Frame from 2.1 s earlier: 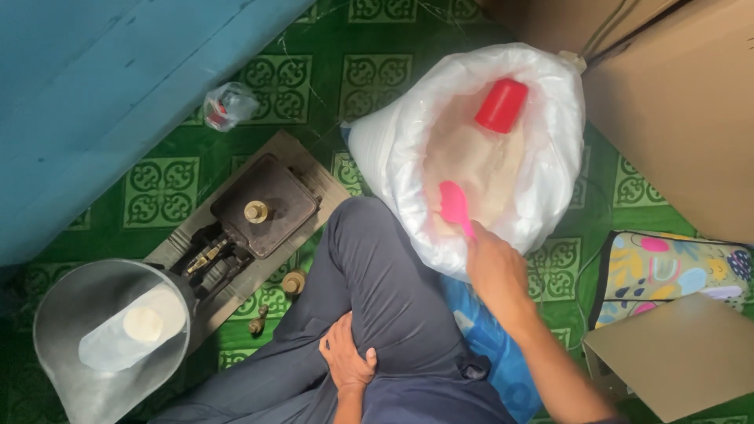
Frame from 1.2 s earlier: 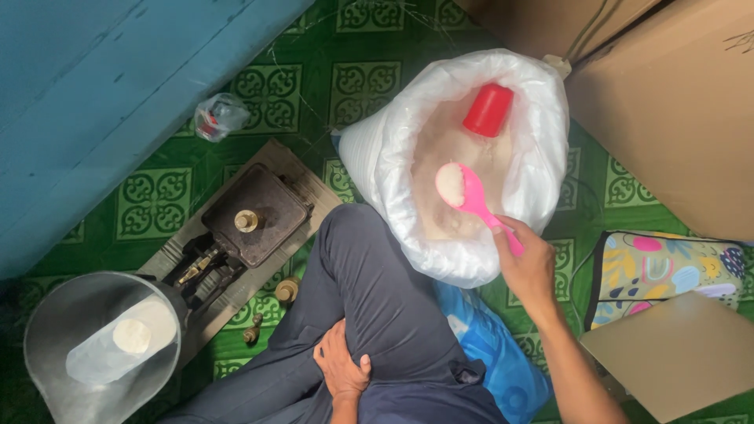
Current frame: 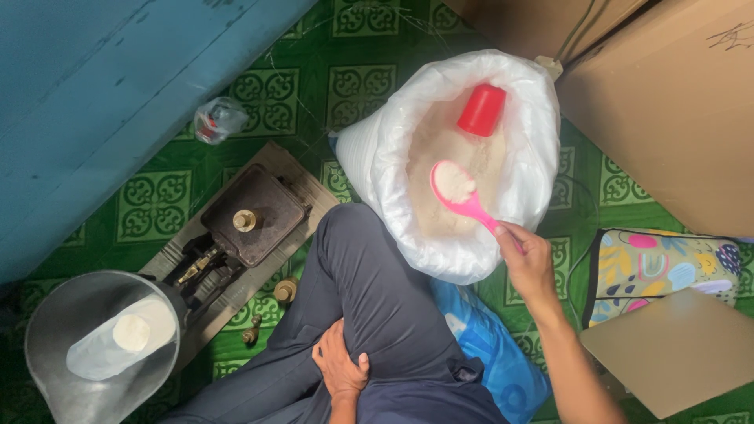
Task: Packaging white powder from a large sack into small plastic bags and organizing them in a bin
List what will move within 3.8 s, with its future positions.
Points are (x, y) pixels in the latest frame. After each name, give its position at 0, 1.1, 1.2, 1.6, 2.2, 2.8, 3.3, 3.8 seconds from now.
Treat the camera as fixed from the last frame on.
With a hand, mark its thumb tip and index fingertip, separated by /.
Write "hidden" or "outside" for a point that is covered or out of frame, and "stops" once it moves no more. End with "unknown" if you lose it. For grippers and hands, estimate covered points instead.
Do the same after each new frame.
pink plastic spoon: (470, 205) (441, 206) (420, 211) (275, 282) (119, 375) (84, 371) (103, 347) (103, 356)
left hand: (366, 352)/(345, 321) (364, 353)/(344, 322) (365, 352)/(344, 322) (363, 353)/(340, 323) (350, 359)/(331, 327) stops
right hand: (498, 230)/(492, 220) (471, 233)/(476, 217) (456, 236)/(460, 217) (318, 300)/(316, 274) (142, 386)/(150, 354) (87, 385)/(116, 343) (119, 358)/(125, 322) (123, 367)/(118, 337)

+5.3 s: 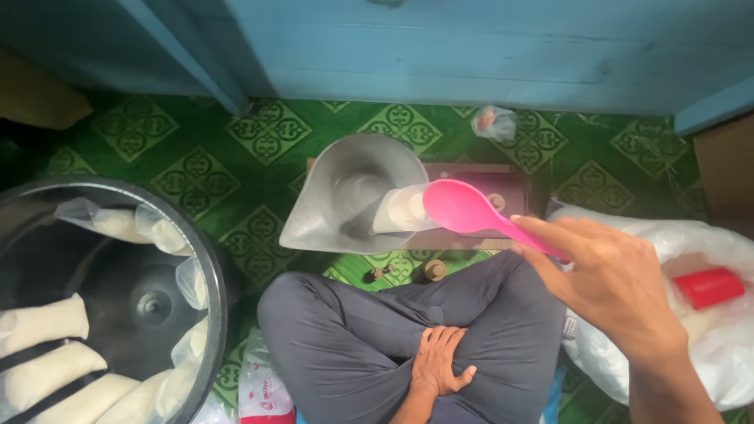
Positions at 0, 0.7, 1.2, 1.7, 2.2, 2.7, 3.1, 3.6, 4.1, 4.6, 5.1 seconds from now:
pink plastic spoon: (484, 217) (692, 297) (700, 351) (646, 325) (678, 335) (697, 353) (695, 355) (713, 357) (718, 321) (601, 275) (498, 236)
left hand: (475, 369)/(465, 331) (480, 374)/(471, 335) (487, 376)/(473, 336) (488, 375)/(473, 336) (487, 376)/(471, 336) (485, 376)/(471, 337) (488, 376)/(473, 338) (487, 377)/(472, 337) (483, 377)/(472, 337) (481, 376)/(471, 336) (480, 370)/(469, 333)
right hand: (521, 246)/(519, 220) (709, 341)/(725, 325) (700, 392)/(703, 371) (646, 346)/(636, 336) (682, 368)/(679, 349) (714, 391)/(704, 382) (713, 393)/(701, 381) (724, 394)/(726, 384) (739, 363)/outside (646, 314)/(645, 288) (536, 253)/(523, 236)

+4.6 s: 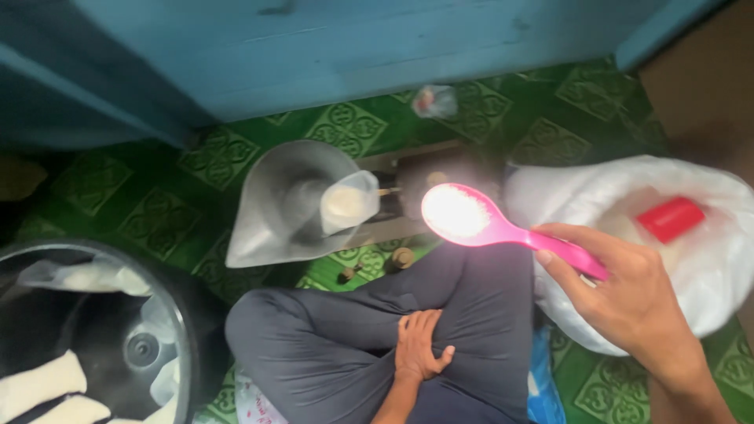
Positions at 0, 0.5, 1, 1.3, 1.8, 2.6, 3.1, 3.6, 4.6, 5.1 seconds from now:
pink plastic spoon: (497, 228) (394, 212) (367, 194) (352, 196) (356, 197) (349, 195) (355, 202) (352, 202) (485, 211) (683, 248)
right hand: (540, 258)/(538, 233) (425, 221)/(420, 207) (389, 194)/(393, 186) (374, 192)/(379, 191) (376, 193)/(381, 192) (370, 195)/(376, 191) (375, 202)/(383, 194) (372, 202)/(381, 190) (526, 247)/(527, 216) (701, 290)/(703, 273)

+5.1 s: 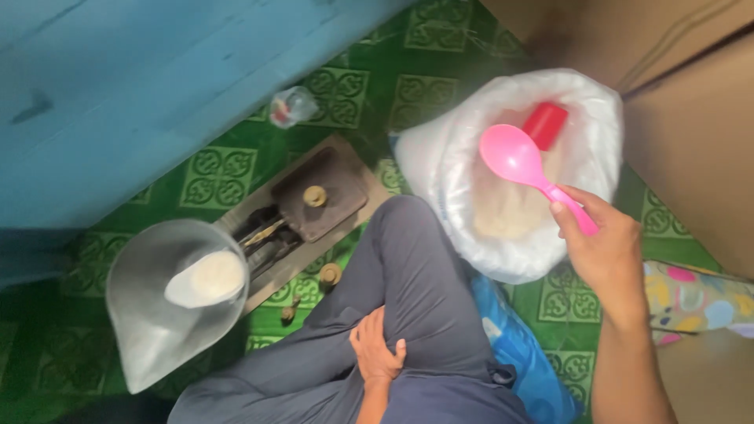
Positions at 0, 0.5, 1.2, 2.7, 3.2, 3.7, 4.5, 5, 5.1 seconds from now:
pink plastic spoon: (530, 172) (498, 193) (505, 172) (532, 186) (419, 208) (271, 286) (195, 291) (202, 284) (204, 283)
right hand: (556, 207)/(555, 188) (517, 224)/(512, 207) (517, 204)/(511, 187) (563, 215)/(557, 204) (463, 232)/(460, 211) (310, 292)/(305, 268) (204, 284)/(225, 270) (224, 287)/(223, 261) (230, 286)/(223, 262)

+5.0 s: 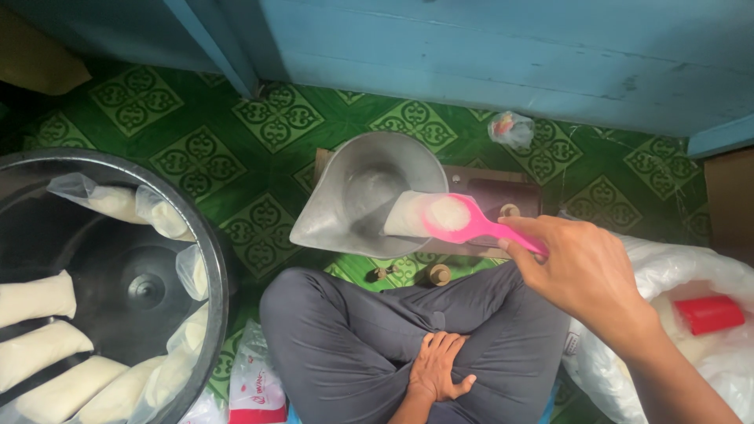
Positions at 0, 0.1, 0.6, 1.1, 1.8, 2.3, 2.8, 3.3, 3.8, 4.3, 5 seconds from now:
pink plastic spoon: (475, 224) (474, 224) (467, 221) (477, 224) (620, 285) (739, 379) (647, 338) (675, 336) (689, 370) (700, 375) (723, 382)
left hand: (474, 378)/(466, 338) (474, 378)/(466, 338) (474, 378)/(465, 337) (474, 378)/(466, 338) (475, 380)/(467, 341) (480, 383)/(471, 344) stops
right hand: (509, 244)/(504, 221) (509, 246)/(502, 221) (505, 249)/(493, 232) (524, 255)/(511, 240) (647, 341)/(665, 309) (741, 421)/(742, 402) (651, 379)/(635, 353) (673, 370)/(670, 349) (705, 410)/(692, 395) (711, 410)/(705, 397) (733, 421)/(728, 407)

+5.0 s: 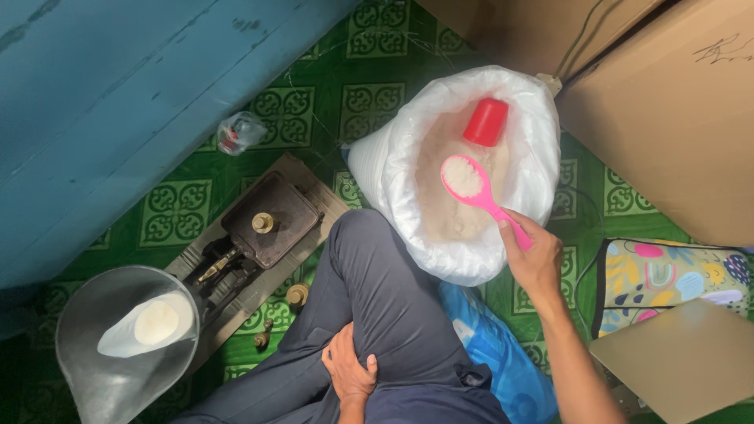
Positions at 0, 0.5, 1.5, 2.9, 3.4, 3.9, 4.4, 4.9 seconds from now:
pink plastic spoon: (482, 198) (438, 200) (179, 337) (108, 351) (103, 356) (93, 362) (96, 361) (119, 343)
left hand: (373, 353)/(354, 324) (373, 354)/(355, 325) (359, 363)/(342, 332) (354, 363)/(339, 332) (351, 364)/(339, 332) (354, 363)/(340, 332) stops
right hand: (504, 224)/(504, 210) (470, 220)/(473, 204) (205, 342)/(208, 320) (107, 349)/(140, 325) (96, 352)/(135, 332) (88, 356)/(131, 342) (92, 352)/(139, 344) (129, 344)/(141, 313)

